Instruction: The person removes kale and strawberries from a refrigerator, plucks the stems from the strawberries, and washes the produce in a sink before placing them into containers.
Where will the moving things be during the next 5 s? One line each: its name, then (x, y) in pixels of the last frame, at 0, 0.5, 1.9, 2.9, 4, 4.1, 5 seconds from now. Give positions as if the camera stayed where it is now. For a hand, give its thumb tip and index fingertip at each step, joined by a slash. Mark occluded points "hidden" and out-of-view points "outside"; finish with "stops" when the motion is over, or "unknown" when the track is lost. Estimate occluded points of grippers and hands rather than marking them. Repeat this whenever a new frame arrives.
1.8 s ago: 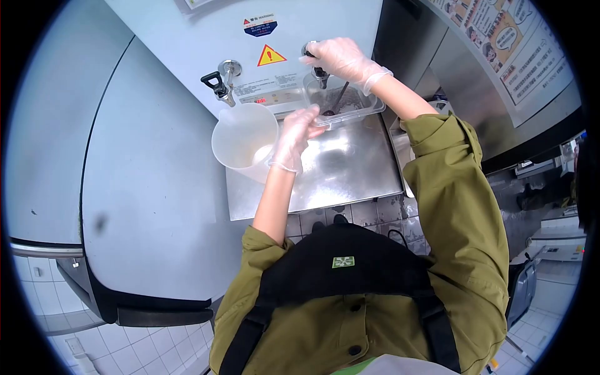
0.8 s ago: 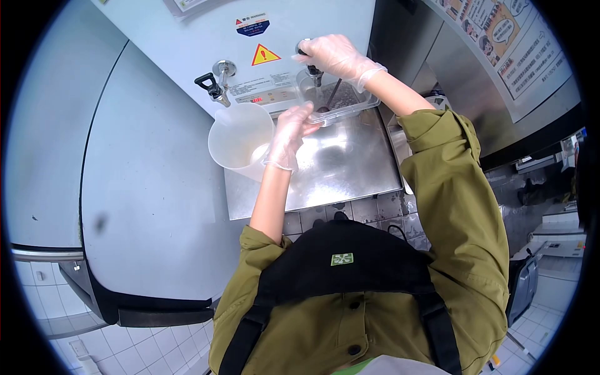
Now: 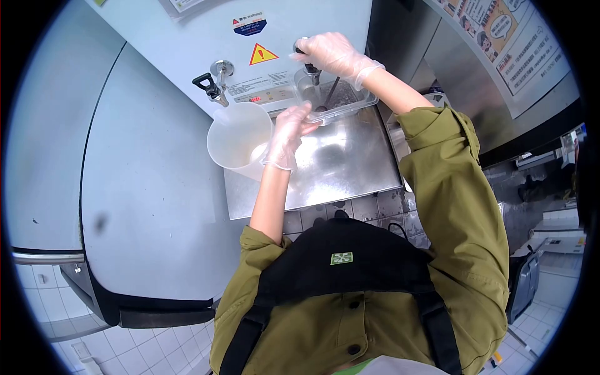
clear square plastic container: (336, 93) (335, 97) (401, 219) (508, 264) (567, 195) (568, 190) (572, 154)
long dark spoon: (330, 95) (330, 95) (401, 243) (516, 287) (572, 203) (575, 199) (575, 155)
left hand: (309, 105)/(307, 111) (309, 108)/(306, 115) (368, 228)/(363, 233) (488, 262)/(486, 260) (560, 192)/(558, 194) (562, 187)/(560, 189) (568, 152)/(566, 153)
right hand: (297, 56)/(306, 52) (298, 51)/(310, 41) (413, 237)/(409, 235) (513, 289)/(513, 289) (571, 205)/(570, 206) (574, 200)/(573, 202) (575, 159)/(575, 160)

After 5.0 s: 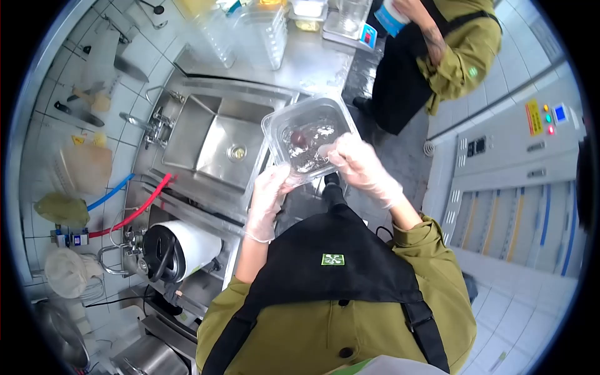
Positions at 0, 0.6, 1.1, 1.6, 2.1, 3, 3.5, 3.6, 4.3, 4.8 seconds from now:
clear square plastic container: (310, 137) (312, 55) (308, 44) (312, 35) (318, 36) hidden hidden hidden hidden hidden
long dark spoon: (312, 145) (318, 54) (314, 42) (325, 39) hidden hidden hidden hidden hidden hidden
left hand: (285, 170)/(290, 169) (303, 80)/(305, 82) (308, 65)/(308, 68) (310, 55)/(312, 57) (311, 56)/(316, 59) (506, 71)/(502, 70) (483, 19)/(479, 16) (471, 10)/(467, 8) outside (404, 3)/(404, 4)
right hand: (330, 157)/(332, 156) (329, 59)/(326, 58) (324, 41)/(323, 44) (336, 47)/(344, 50) (421, 149)/(418, 151) (503, 131)/(501, 129) (493, 50)/(491, 49) (485, 37)/(482, 37) (475, 52)/(473, 55) (427, 6)/(425, 9)

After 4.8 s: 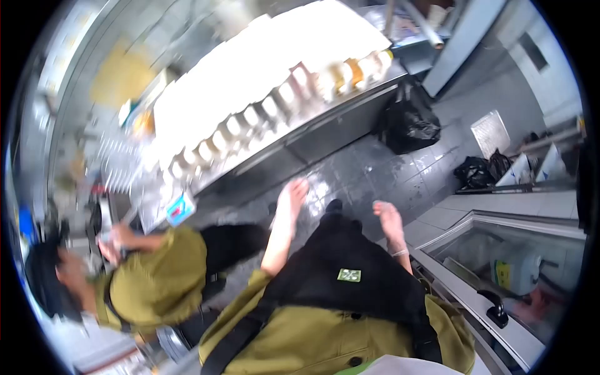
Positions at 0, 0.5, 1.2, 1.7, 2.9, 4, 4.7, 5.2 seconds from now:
left hand: (293, 181)/(302, 180) (452, 126)/(448, 125) (538, 59)/(536, 60) (545, 61)/(541, 57) unknown
right hand: (381, 205)/(376, 205) (478, 184)/(477, 184) (532, 75)/(528, 74) (553, 87)/(552, 88) unknown

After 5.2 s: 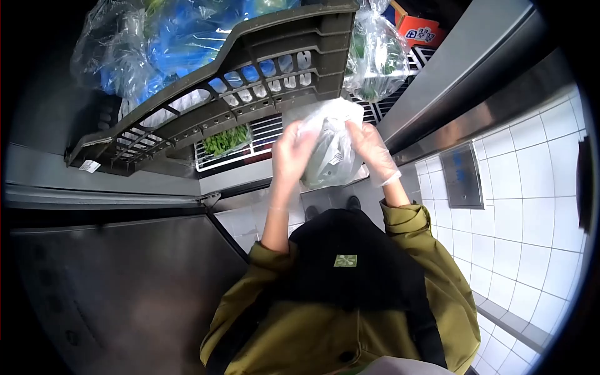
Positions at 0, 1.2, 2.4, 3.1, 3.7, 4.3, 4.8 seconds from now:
translucent white plastic bag: (331, 145) (328, 148) (324, 151) (340, 169) (348, 158) (328, 155) (333, 132)
left hand: (317, 130)/(309, 121) (275, 119)/(277, 117) (241, 110)/(243, 105) (344, 192)/(337, 189) (286, 107)/(285, 88) (278, 97)/(275, 84) (303, 100)/(298, 85)
right hand: (345, 127)/(340, 124) (365, 127)/(371, 135) (389, 147)/(396, 147) (469, 188)/(451, 182) (472, 223)/(472, 229) (324, 160)/(327, 118) (322, 152)/(312, 143)

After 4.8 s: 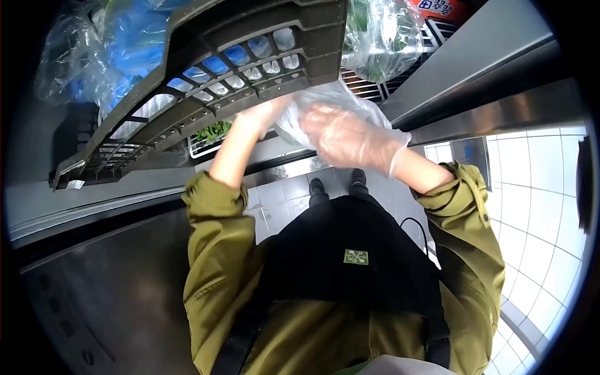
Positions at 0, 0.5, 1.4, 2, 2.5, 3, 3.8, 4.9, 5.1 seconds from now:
translucent white plastic bag: (333, 114) (294, 120) (289, 123) (293, 119) (300, 113) (308, 116) (318, 119) (311, 120) (302, 120)
bunch of kale leaves: hidden (262, 132) (262, 132) (262, 132) (262, 132) (262, 132) (288, 119) (428, 155) (413, 177)
left hand: (296, 79)/(290, 62) (262, 138)/(251, 132) (224, 110)/(222, 103) (237, 101)/(237, 99) (274, 120)/(270, 118) (274, 91)/(263, 87) (289, 81)/(283, 73) (280, 81)/(267, 66) (282, 82)/(271, 67)
right hand: (320, 138)/(309, 128) (326, 116)/(339, 107) (260, 84)/(251, 74) (307, 76)/(295, 58) (284, 79)/(272, 61) (285, 76)/(276, 61) (294, 84)/(294, 67) (452, 169)/(478, 134) (433, 191)/(460, 130)

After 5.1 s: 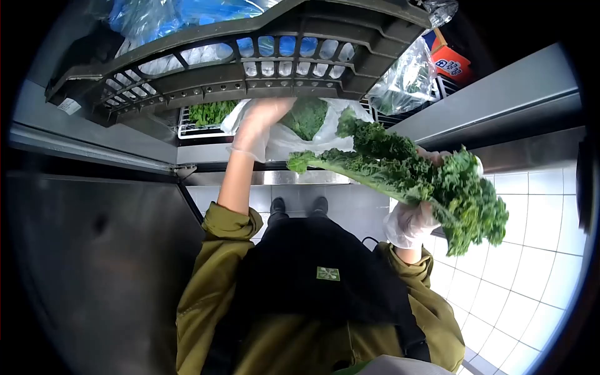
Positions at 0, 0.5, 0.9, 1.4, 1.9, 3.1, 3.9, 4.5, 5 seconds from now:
steel refrigerator door, right-hinged: (530, 155) (530, 155) (530, 155) (530, 155) (501, 171) (517, 277) (547, 224) stops
translucent white plastic bag: (305, 129) (314, 129) (344, 131) (308, 95) (410, 195) hidden hidden hidden hidden
bunch of kale leaves: (422, 178) (481, 202) (490, 223) (479, 240) (472, 298) (455, 345) (558, 177) (551, 162) (552, 172)
left hand: (300, 90)/(292, 74) (293, 153)/(282, 138) (339, 160)/(309, 107) (304, 72)/(292, 73) (464, 182)/(474, 184) (490, 313)/(502, 305) (524, 67)/(520, 65) (542, 92)/(537, 81) (541, 91)/(532, 82)
right hand: (424, 202)/(449, 160) (489, 247)/(506, 186) (494, 249)/(509, 216) (493, 266)/(507, 243) (478, 292)/(486, 273) (455, 352)/(468, 341) (544, 182)/(545, 167) (528, 158)/(533, 157) (530, 166)/(532, 164)

